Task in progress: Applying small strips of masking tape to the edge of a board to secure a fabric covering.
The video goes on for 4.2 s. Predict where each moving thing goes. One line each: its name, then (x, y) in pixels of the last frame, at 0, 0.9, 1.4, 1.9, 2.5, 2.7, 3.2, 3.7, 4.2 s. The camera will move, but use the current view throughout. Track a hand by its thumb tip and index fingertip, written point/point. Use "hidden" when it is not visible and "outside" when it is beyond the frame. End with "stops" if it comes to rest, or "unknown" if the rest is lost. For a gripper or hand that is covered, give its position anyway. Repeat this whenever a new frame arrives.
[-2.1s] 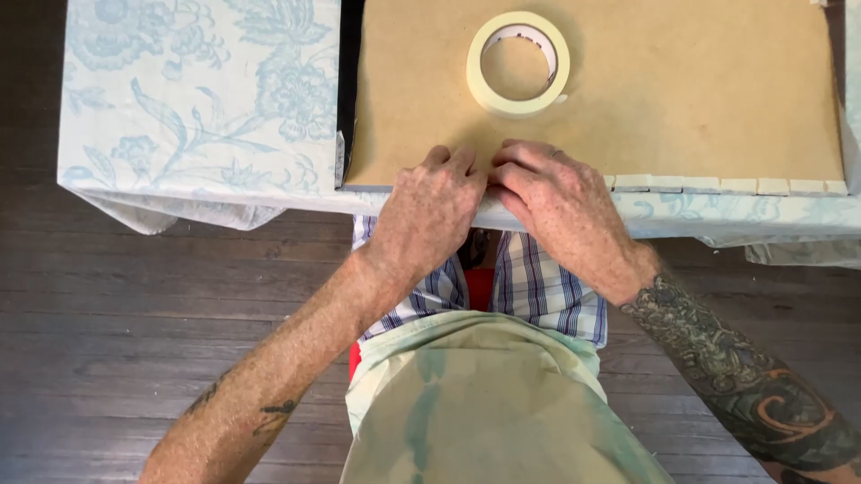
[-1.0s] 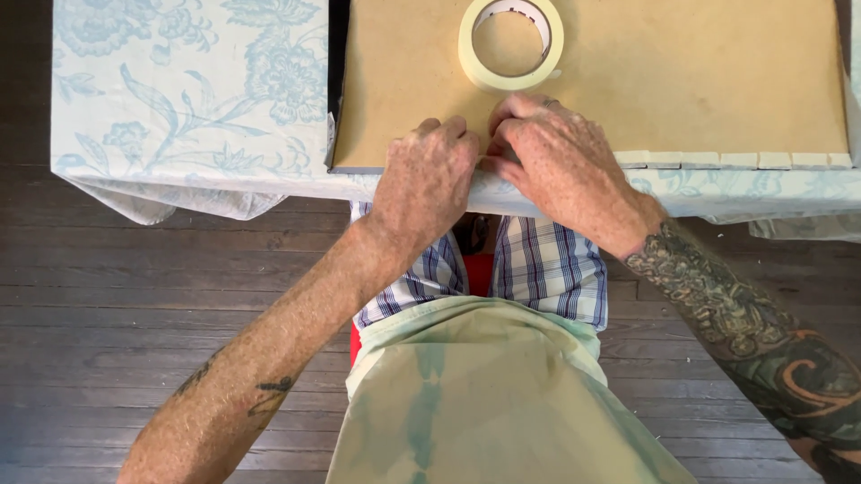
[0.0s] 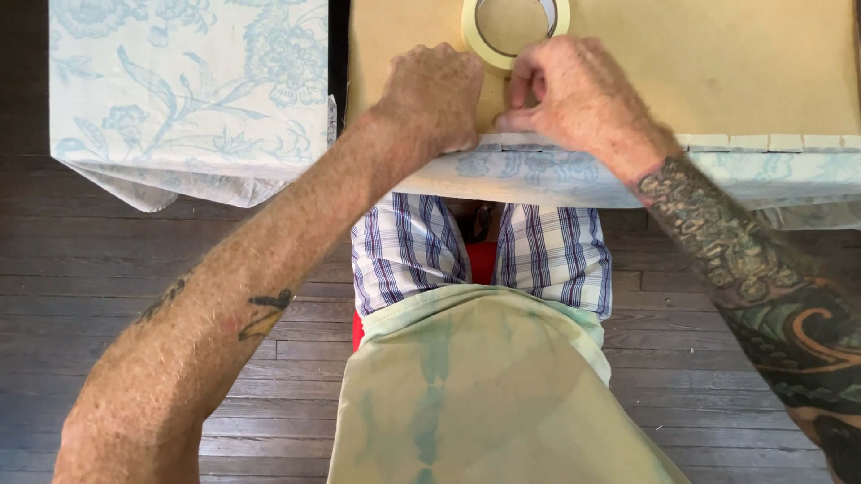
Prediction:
left hand: (461, 132)/(452, 99) (466, 153)/(448, 120) (462, 149)/(451, 120) (460, 151)/(448, 121) (462, 148)/(449, 123) (460, 150)/(447, 123) (460, 148)/(447, 123) (458, 147)/(449, 119) (445, 135)/(447, 120)
right hand: (500, 127)/(517, 113) (497, 142)/(501, 151) (492, 165)/(497, 160) (491, 148)/(496, 149) (484, 141)/(486, 144) (496, 142)/(499, 144) (496, 171)/(496, 155) (464, 166)/(468, 152) (479, 145)/(477, 142)

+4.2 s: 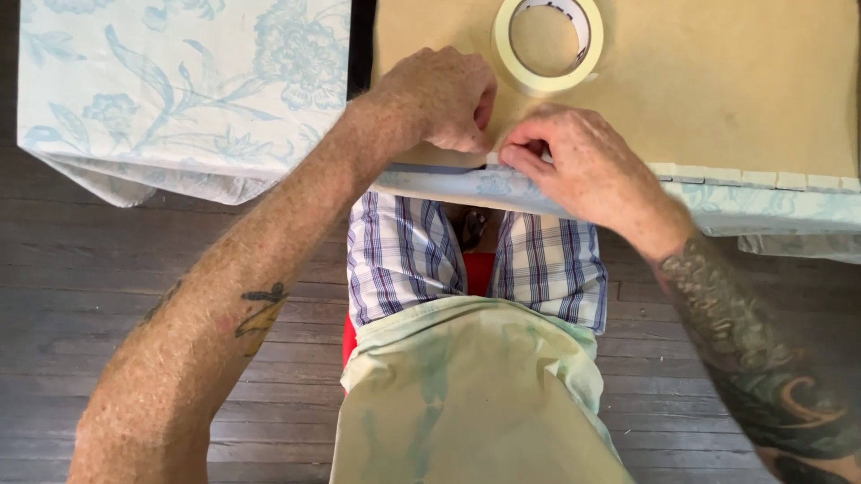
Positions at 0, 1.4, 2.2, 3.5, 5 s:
roll of masking tape: (548, 40) (548, 40) (544, 39) (542, 37) (538, 21)
small masking tape strip: hidden hidden hidden (615, 69) (470, 180)
left hand: (471, 152)/(475, 138) (466, 134)/(476, 129) (543, 109)/(562, 80) (605, 68)/(600, 65) (458, 194)/(463, 191)
right hand: (505, 165)/(500, 161) (501, 162)/(495, 155) (613, 127)/(626, 100) (609, 75)/(617, 71) (482, 195)/(479, 193)

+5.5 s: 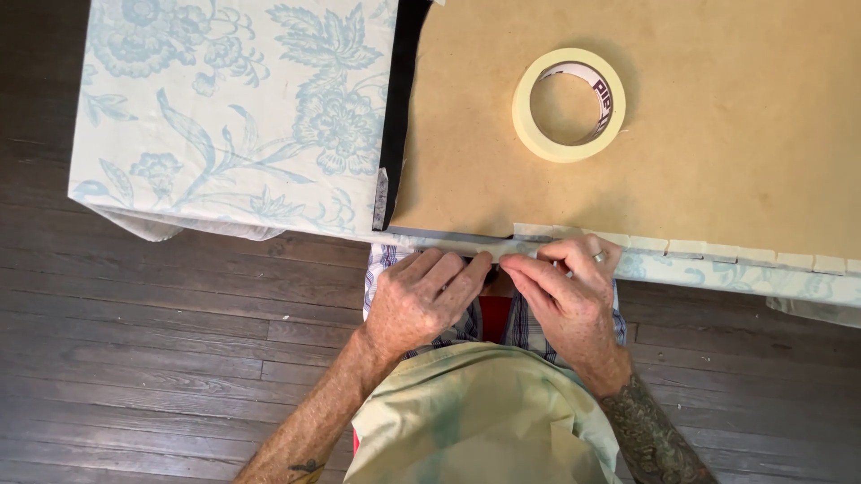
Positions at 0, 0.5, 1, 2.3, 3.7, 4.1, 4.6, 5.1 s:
small masking tape strip: (495, 253) (490, 249) (489, 248) (494, 242) (501, 233) (498, 240) (476, 240) (485, 236)
left hand: (483, 265)/(484, 266) (481, 267)/(480, 257) (476, 261)/(479, 251) (488, 246)/(487, 235) (487, 236)/(477, 232) (474, 234)/(471, 231) (457, 248)/(469, 233) (458, 248)/(470, 231)
right hand: (510, 259)/(508, 259) (505, 257)/(500, 253) (503, 255)/(500, 253) (505, 243)/(503, 241) (504, 236)/(506, 213) (518, 250)/(524, 234) (488, 254)/(484, 253) (504, 254)/(500, 254)

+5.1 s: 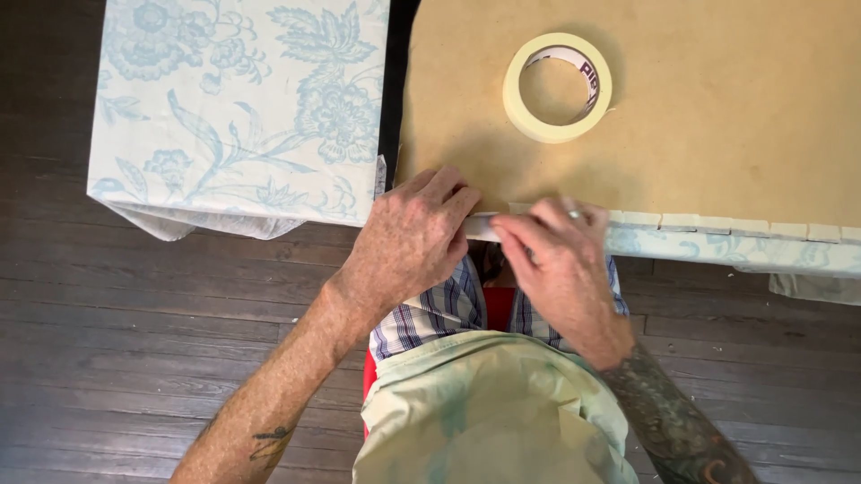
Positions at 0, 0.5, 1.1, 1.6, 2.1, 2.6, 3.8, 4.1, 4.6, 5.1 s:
left hand: (457, 227)/(467, 210) (463, 219)/(470, 208) (479, 221)/(476, 218) (467, 224)/(469, 224) (466, 220)/(474, 224) (458, 222)/(467, 224) (470, 181)/(455, 206) (482, 218)/(462, 187) (481, 228)/(453, 201) (469, 218)/(455, 199)
right hand: (502, 232)/(498, 232) (500, 228)/(499, 228) (502, 226)/(502, 216) (503, 229)/(500, 221) (506, 226)/(501, 217) (504, 219)/(505, 215) (487, 225)/(509, 214) (496, 224)/(505, 213) (496, 225)/(516, 209) (507, 214)/(521, 205)

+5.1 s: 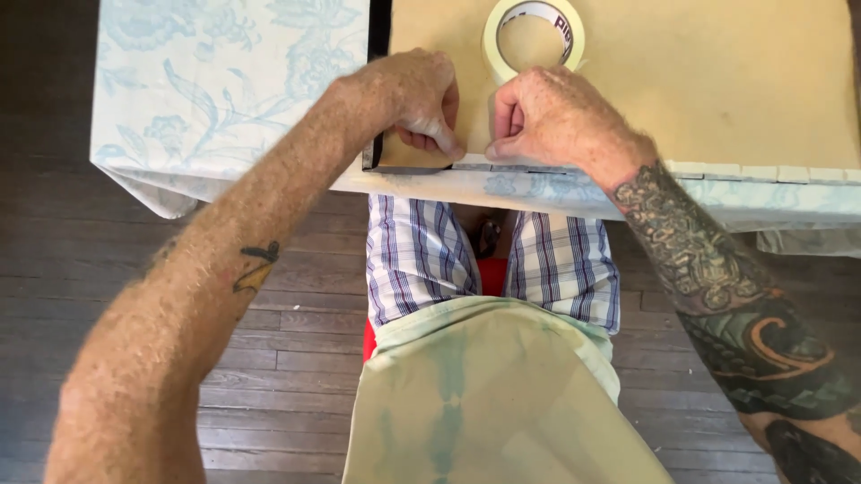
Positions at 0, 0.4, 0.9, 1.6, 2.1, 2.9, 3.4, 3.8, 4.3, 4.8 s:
small masking tape strip: hidden hidden hidden hidden hidden (608, 85) (611, 73) (556, 161) (460, 207) (440, 201)
left hand: (453, 164)/(439, 147) (472, 203)/(467, 171) (461, 202)/(463, 161) (440, 188)/(439, 155) (508, 111)/(532, 50) (581, 81)/(585, 75) (590, 52)/(591, 58) (562, 84)/(606, 20) (445, 231)/(439, 182) (432, 208)/(430, 204)
right hand: (490, 161)/(503, 151) (510, 184)/(490, 168) (513, 180)/(492, 168) (472, 176)/(469, 176) (572, 89)/(594, 35) (586, 89)/(597, 79) (600, 63)/(601, 60) (543, 166)/(544, 155) (459, 215)/(447, 197) (445, 202)/(443, 193)

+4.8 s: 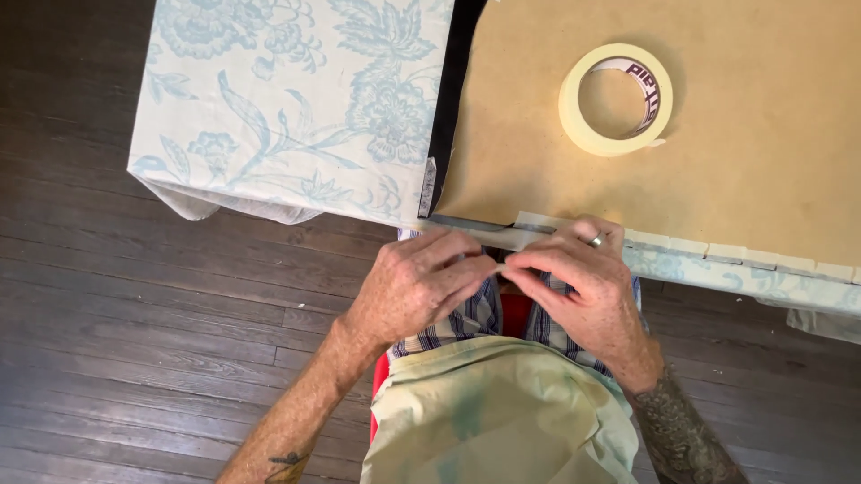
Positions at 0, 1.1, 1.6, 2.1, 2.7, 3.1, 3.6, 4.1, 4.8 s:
small masking tape strip: (500, 268) (497, 238) (498, 235) (498, 234) (502, 234) (498, 234) (498, 233) (497, 230) (507, 225)
left hand: (491, 273)/(488, 269) (488, 248)/(487, 246) (484, 247)/(486, 241) (485, 244)/(489, 238) (486, 246)/(489, 238) (483, 241)/(484, 235) (478, 241)/(484, 233) (481, 237)/(484, 226) (496, 223)/(499, 218)
right hand: (506, 269)/(506, 261) (511, 243)/(504, 231) (513, 237)/(510, 236) (514, 235)/(510, 235) (516, 235)/(513, 234) (511, 235)/(507, 232) (510, 232)/(506, 233) (513, 229)/(511, 230) (514, 227)/(515, 226)

